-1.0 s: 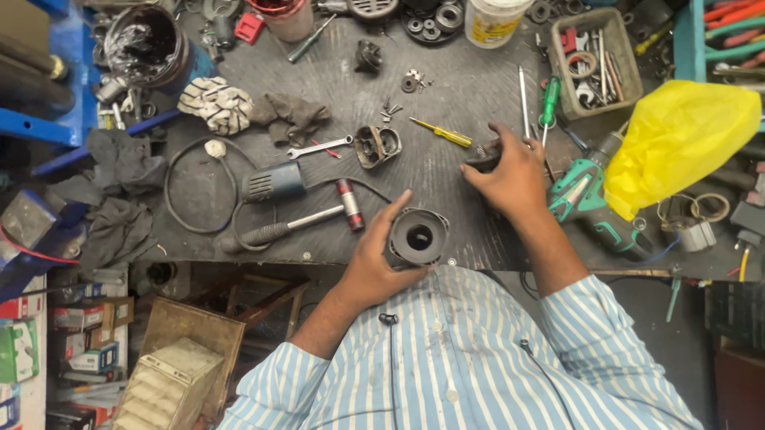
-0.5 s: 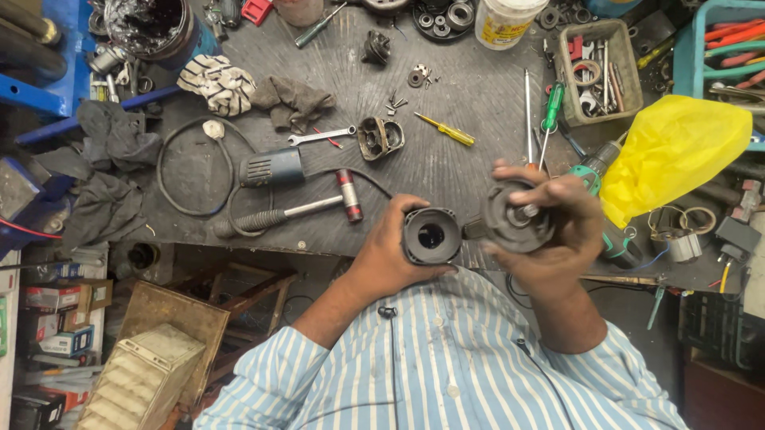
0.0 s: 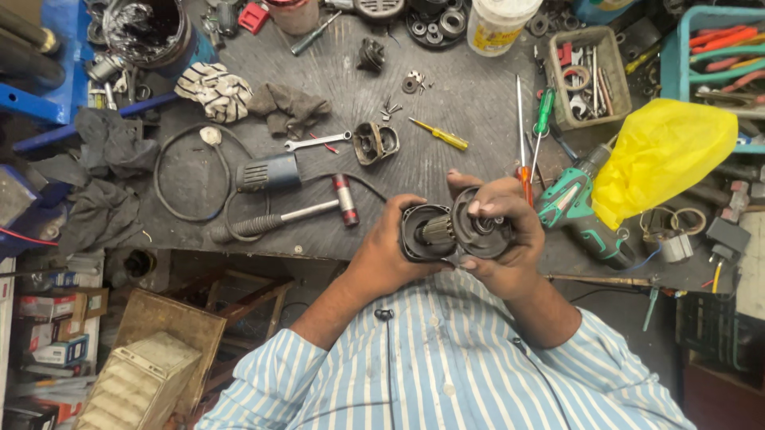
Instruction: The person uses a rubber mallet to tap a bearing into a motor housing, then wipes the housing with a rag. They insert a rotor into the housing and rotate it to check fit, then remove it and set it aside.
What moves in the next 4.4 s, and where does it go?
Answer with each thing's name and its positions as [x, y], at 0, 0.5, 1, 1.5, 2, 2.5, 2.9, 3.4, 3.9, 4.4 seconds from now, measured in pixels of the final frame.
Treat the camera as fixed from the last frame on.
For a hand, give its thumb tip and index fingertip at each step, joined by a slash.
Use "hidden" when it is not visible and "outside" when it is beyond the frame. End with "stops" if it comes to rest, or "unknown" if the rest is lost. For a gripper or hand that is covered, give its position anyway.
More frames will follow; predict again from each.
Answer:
dark motor housing: [426, 233] [419, 238] [422, 241] [432, 228] [425, 224] [421, 224] [446, 220] [447, 222] [433, 216] [436, 218]
rotor with round end plate: [476, 223] [458, 238] [439, 232] [428, 199] [417, 196] [420, 192] [466, 171] [454, 172] [433, 171] [432, 174]
blue-grey vented tool cover: [268, 173] [268, 173] [268, 173] [268, 173] [268, 173] [268, 173] [268, 173] [293, 195] hidden hidden
black power cord with white plug: [191, 179] [191, 179] [191, 179] [191, 179] [191, 179] [191, 179] [191, 179] [193, 177] [198, 191] [402, 260]
red-headed mallet: [307, 211] [307, 211] [307, 211] [307, 211] [307, 211] [307, 211] [307, 211] [263, 243] hidden hidden
left hand: [449, 271]/[420, 199] [442, 276]/[427, 207] [442, 274]/[425, 203] [421, 243]/[444, 214] [407, 228]/[417, 205] [416, 224]/[423, 199] [425, 230]/[452, 171] [438, 195]/[449, 166] [421, 198]/[426, 163] [427, 199]/[421, 180]
right hand: [461, 264]/[482, 208] [443, 278]/[455, 235] [446, 292]/[447, 213] [417, 258]/[437, 180] [414, 248]/[431, 183] [436, 224]/[423, 174] [508, 164]/[435, 161] [477, 152]/[428, 171] [447, 146]/[405, 176] [446, 155]/[409, 176]

